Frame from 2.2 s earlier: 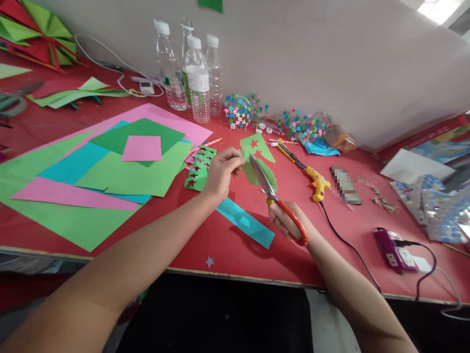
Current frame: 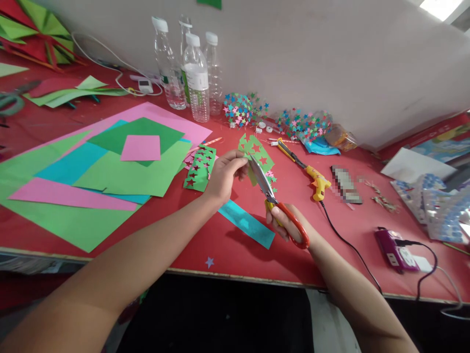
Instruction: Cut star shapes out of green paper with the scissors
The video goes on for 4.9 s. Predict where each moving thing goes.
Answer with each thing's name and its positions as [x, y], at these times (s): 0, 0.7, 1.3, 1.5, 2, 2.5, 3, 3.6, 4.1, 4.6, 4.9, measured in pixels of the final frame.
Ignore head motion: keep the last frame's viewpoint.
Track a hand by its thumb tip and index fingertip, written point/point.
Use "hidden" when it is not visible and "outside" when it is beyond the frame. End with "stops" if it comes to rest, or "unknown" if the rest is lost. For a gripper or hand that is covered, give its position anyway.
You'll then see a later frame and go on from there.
scissors with red and yellow handles: [272, 201] [272, 200] [274, 199] [274, 200] [274, 199] [273, 199] [272, 199] [273, 199] [272, 199] [278, 196] [295, 183]
light green paper with star cutouts: [256, 158] [257, 159] [255, 159] [255, 160] [255, 159] [254, 159] [255, 161] [257, 165] [256, 165] [254, 167] [267, 172]
left hand: [247, 160]/[247, 164] [248, 161]/[248, 168] [247, 160]/[247, 167] [246, 161]/[246, 168] [247, 161]/[246, 168] [246, 159]/[246, 164] [249, 161]/[249, 165] [248, 162]/[245, 170] [247, 162]/[245, 169] [247, 163]/[245, 170] [257, 173]/[255, 177]
right hand: [271, 206]/[270, 224] [269, 203]/[272, 221] [268, 204]/[275, 221] [267, 205]/[276, 222] [266, 205]/[276, 221] [268, 204]/[273, 222] [271, 201]/[270, 222] [269, 202]/[273, 222] [268, 203]/[274, 223] [270, 203]/[274, 217] [279, 191]/[284, 199]

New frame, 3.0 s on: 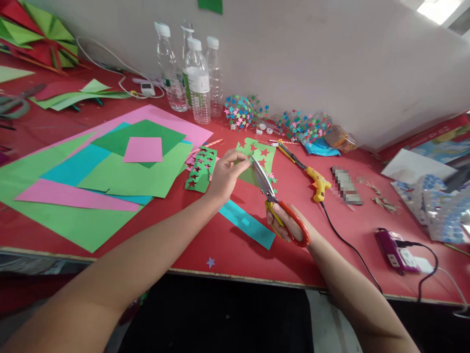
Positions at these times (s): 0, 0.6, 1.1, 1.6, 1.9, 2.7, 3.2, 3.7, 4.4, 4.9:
scissors with red and yellow handles: [272, 200] [273, 200] [272, 200] [279, 197] [296, 184] [336, 181] [337, 182] [332, 180] [298, 181] [292, 182]
light green paper with star cutouts: [256, 163] [258, 166] [257, 166] [254, 168] [267, 173] [304, 167] [304, 167] [298, 168] [266, 199] [258, 215]
left hand: [249, 162]/[249, 166] [249, 163]/[246, 171] [248, 163]/[246, 171] [248, 165]/[246, 171] [258, 174]/[256, 178] [264, 185]/[261, 190] [263, 196]/[265, 170] [273, 179]/[269, 162] [268, 187]/[262, 180] [257, 200]/[259, 197]
right hand: [271, 202]/[271, 222] [270, 203]/[274, 223] [268, 204]/[274, 224] [270, 203]/[275, 218] [279, 192]/[284, 199] [315, 177]/[319, 187] [314, 177]/[318, 189] [310, 177]/[313, 188] [284, 191]/[292, 203] [290, 191]/[295, 193]

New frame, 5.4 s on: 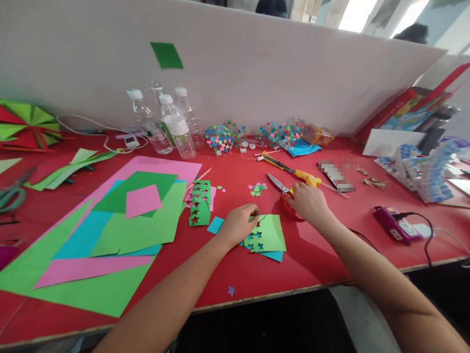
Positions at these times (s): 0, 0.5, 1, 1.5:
long pink pencil: [201, 176] [199, 178] [221, 158] [298, 209]
left hand: [257, 216]/[259, 218] [254, 213]/[259, 213] [255, 213]/[259, 213] [247, 209]/[251, 208]
right hand: [287, 196]/[292, 193] [209, 173]/[205, 173] [237, 155]/[236, 154] [268, 205]/[269, 208]

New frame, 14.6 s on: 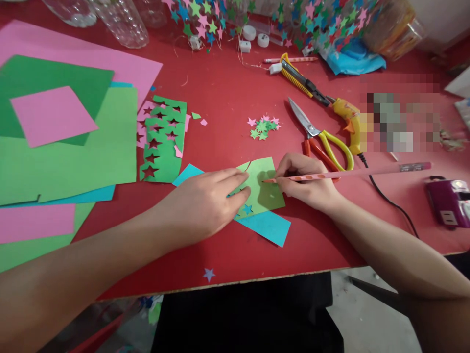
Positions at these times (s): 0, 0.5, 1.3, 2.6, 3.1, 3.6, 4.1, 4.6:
long pink pencil: [346, 174] [334, 184] [335, 181] [335, 188] [332, 194] [346, 190] [352, 190] [343, 199]
right hand: [279, 182]/[283, 185] [270, 192]/[275, 196] [270, 183]/[278, 184] [270, 189]/[274, 193] [268, 191]/[272, 194] [274, 186]/[282, 189] [277, 187]/[285, 188] [273, 196]/[278, 199]

